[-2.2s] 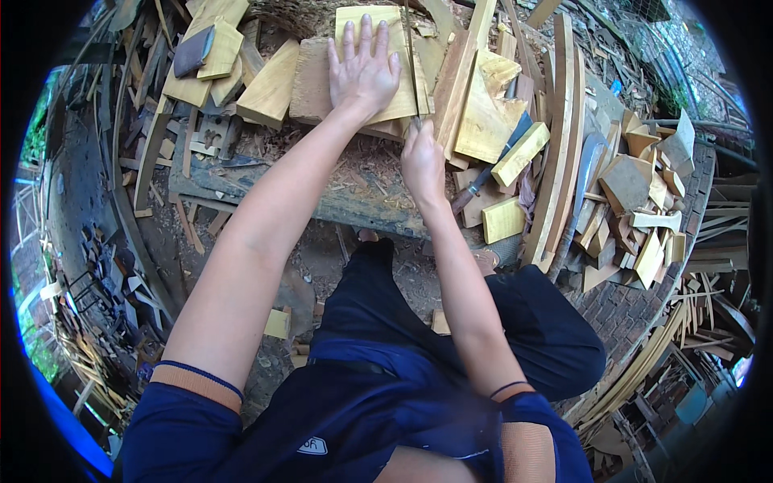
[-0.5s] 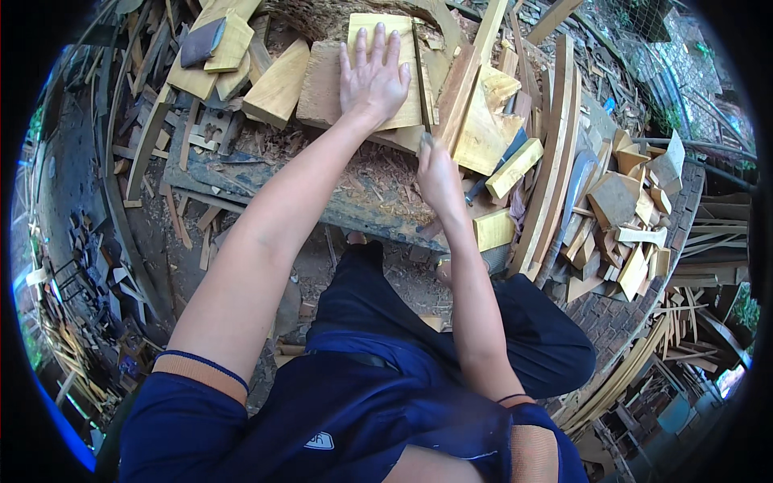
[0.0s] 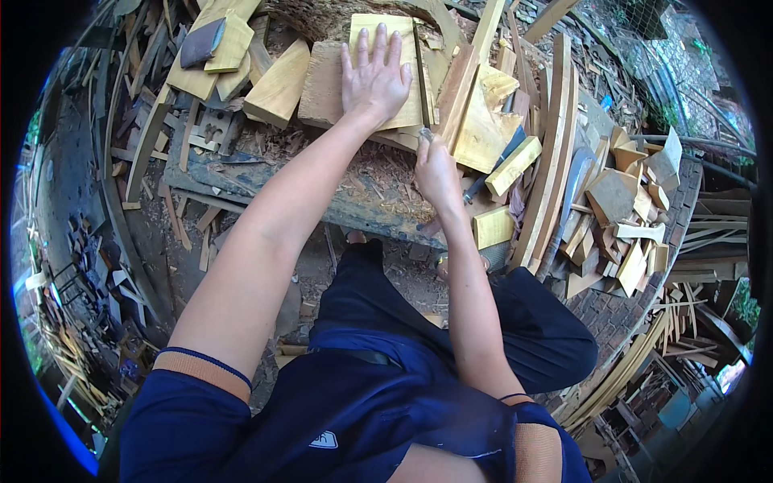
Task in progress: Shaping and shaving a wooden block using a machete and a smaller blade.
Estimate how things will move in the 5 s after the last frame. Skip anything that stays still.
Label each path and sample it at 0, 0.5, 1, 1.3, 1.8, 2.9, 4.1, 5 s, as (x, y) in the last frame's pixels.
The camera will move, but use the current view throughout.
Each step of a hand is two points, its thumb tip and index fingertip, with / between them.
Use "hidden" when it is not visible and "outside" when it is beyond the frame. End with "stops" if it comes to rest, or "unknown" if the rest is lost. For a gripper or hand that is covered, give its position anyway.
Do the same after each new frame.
hacksaw blade with wrapped handle: (423, 94) (426, 99) (430, 89) (426, 105) (423, 119) (421, 113) stops
right hand: (425, 142)/(428, 151) (425, 141)/(430, 152) (432, 129)/(437, 143) (428, 146)/(431, 160) (425, 160)/(430, 170) (423, 161)/(426, 171) (423, 164)/(426, 169) (424, 157)/(426, 165)

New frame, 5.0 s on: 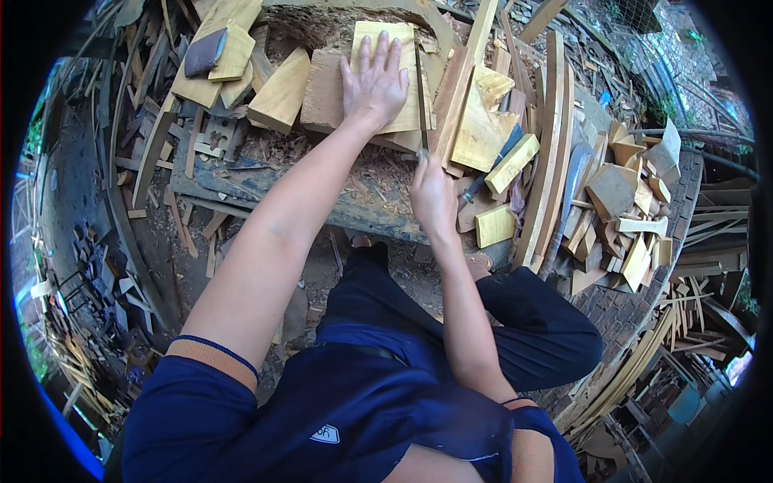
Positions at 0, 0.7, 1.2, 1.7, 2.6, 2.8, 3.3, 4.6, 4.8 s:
hacksaw blade with wrapped handle: (423, 114) (427, 88) (424, 110) (426, 148) (429, 146) (426, 103) (424, 107) (429, 101) (426, 144)
right hand: (425, 157)/(427, 165) (428, 131)/(433, 138) (425, 161)/(430, 167) (426, 195)/(430, 201) (429, 192)/(434, 197) (428, 146)/(431, 151) (427, 155)/(429, 158) (425, 151)/(428, 157) (423, 191)/(425, 196)

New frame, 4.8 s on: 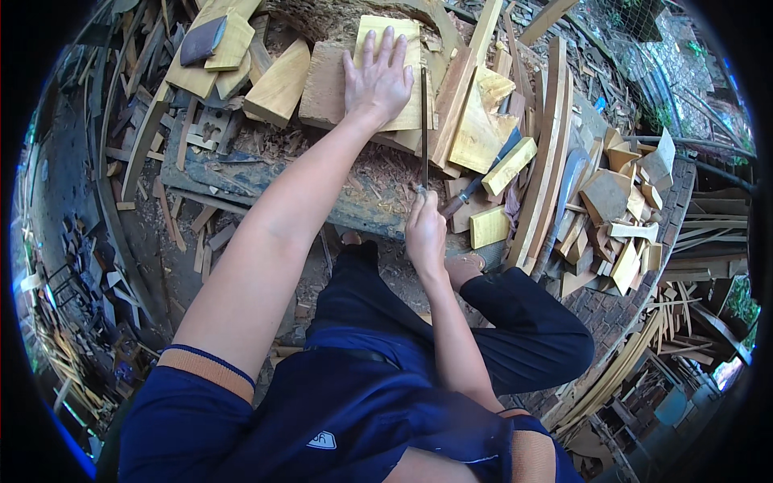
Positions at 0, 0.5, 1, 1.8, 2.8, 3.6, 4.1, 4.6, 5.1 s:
hacksaw blade with wrapped handle: (424, 142) (423, 138) (421, 121) (424, 139) (428, 112) (422, 140) (422, 126) (426, 112) (430, 107)
right hand: (419, 190)/(421, 195) (418, 193)/(421, 194) (420, 171)/(425, 176) (421, 193)/(426, 200) (424, 159)/(426, 162) (419, 195)/(423, 195) (421, 177)/(424, 180) (423, 160)/(428, 166) (424, 153)/(428, 158)

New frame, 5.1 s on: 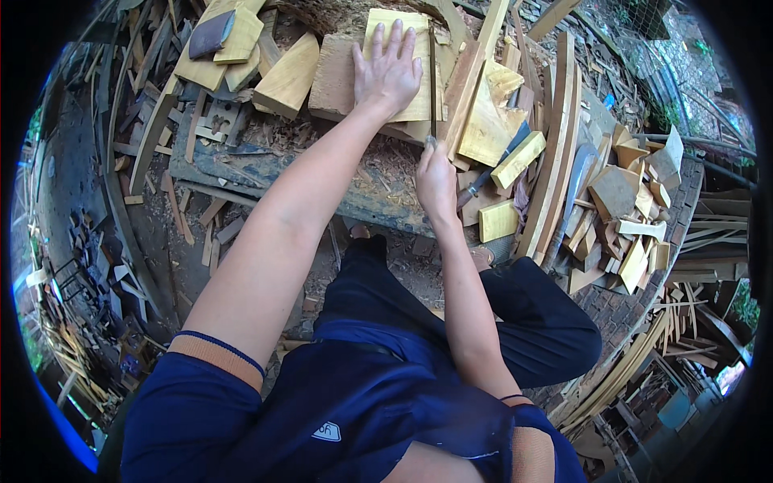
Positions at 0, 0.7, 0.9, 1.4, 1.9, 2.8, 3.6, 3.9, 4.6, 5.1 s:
hacksaw blade with wrapped handle: (434, 100) (428, 131) (433, 105) (432, 100) (433, 97) (433, 91) (456, 70) (394, 102) (227, 233) (171, 251)
flat yellow wooden block with saw cuts: (401, 65) (401, 65) (401, 65) (401, 65) (401, 65) (401, 65) (388, 67) (388, 71) (216, 296) (209, 335)
right hand: (429, 146)/(432, 151) (427, 181)/(429, 183) (429, 151)/(431, 155) (428, 147)/(432, 151) (429, 142)/(434, 146) (432, 130)/(435, 140) (429, 99)/(435, 110) (424, 101)/(412, 94) (262, 237)/(276, 228) (225, 276)/(230, 266)

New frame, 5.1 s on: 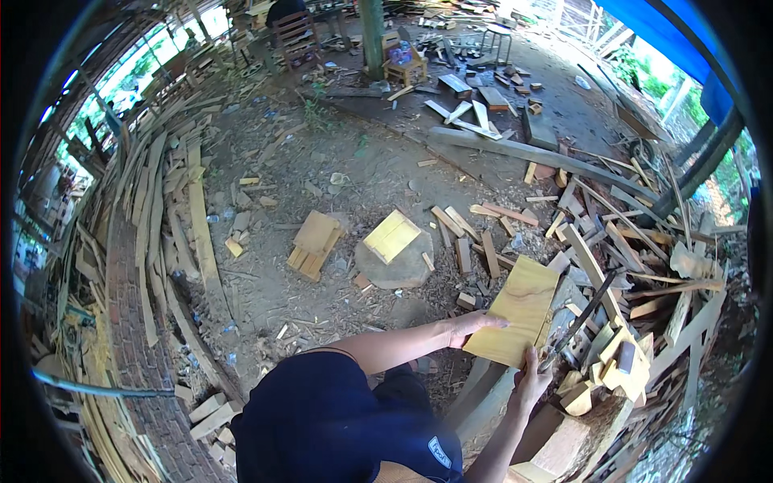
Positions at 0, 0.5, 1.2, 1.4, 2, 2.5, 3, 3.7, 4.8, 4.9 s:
hacksaw blade with wrapped handle: (574, 327) (586, 373) (586, 423) (587, 420) (565, 444) outside outside outside outside outside
flat yellow wooden block with saw cuts: (517, 313) (543, 345) (552, 375) (552, 375) (546, 394) (525, 446) (534, 451) (527, 439) (545, 447) (545, 446)
left hand: (509, 324)/(512, 326) (534, 355)/(536, 356) (548, 383)/(546, 386) (549, 382)/(547, 386) (544, 392)/(538, 397) (526, 444)/(521, 442) (542, 437)/(532, 440) (536, 438)/(513, 456) (546, 443)/(561, 430) (547, 441)/(563, 427)
right hand: (533, 347)/(534, 353) (549, 382)/(549, 389) (560, 417)/(554, 416) (557, 418)/(550, 417) (537, 439)/(529, 437) (495, 473)/(488, 471) outside outside/(531, 482) (484, 482)/(477, 475) (484, 481)/(477, 473)

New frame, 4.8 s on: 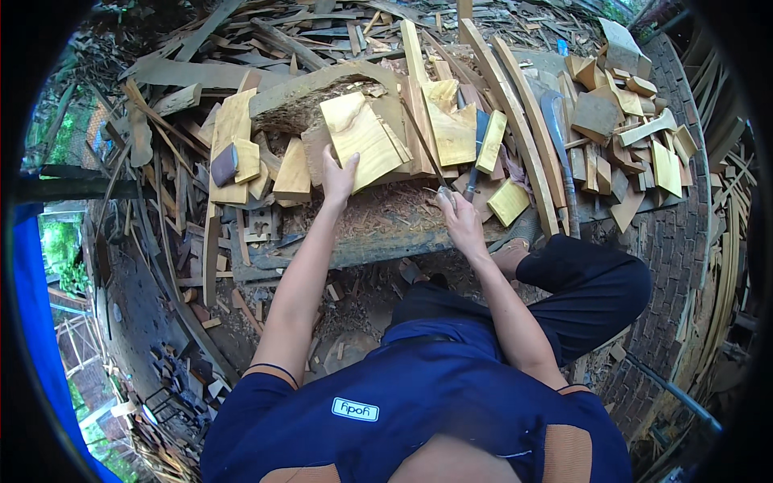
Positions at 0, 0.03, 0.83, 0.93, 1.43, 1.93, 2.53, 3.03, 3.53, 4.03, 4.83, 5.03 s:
hacksaw blade with wrapped handle: (428, 153) (427, 153) (398, 154) (406, 158) (413, 144) (441, 117) (335, 199) (334, 215) (407, 164) (451, 155) (383, 173) (374, 175)
left hand: (357, 153)/(334, 147) (354, 154)/(330, 148) (363, 128)/(348, 111) (365, 127)/(349, 111) (366, 127)/(351, 110) (409, 192)/(421, 189) (386, 236)/(391, 233) (381, 244)/(383, 236) (441, 228)/(447, 231) (459, 228)/(463, 229) (417, 239)/(424, 249) (410, 239)/(419, 248)
right hand: (445, 193)/(444, 200) (443, 194)/(443, 201) (423, 199)/(430, 202) (426, 200)/(433, 203) (423, 186)/(417, 196) (455, 152)/(441, 167) (374, 229)/(378, 244) (378, 239)/(380, 247) (432, 209)/(419, 211) (462, 209)/(450, 210) (409, 223)/(409, 228) (402, 223)/(403, 229)

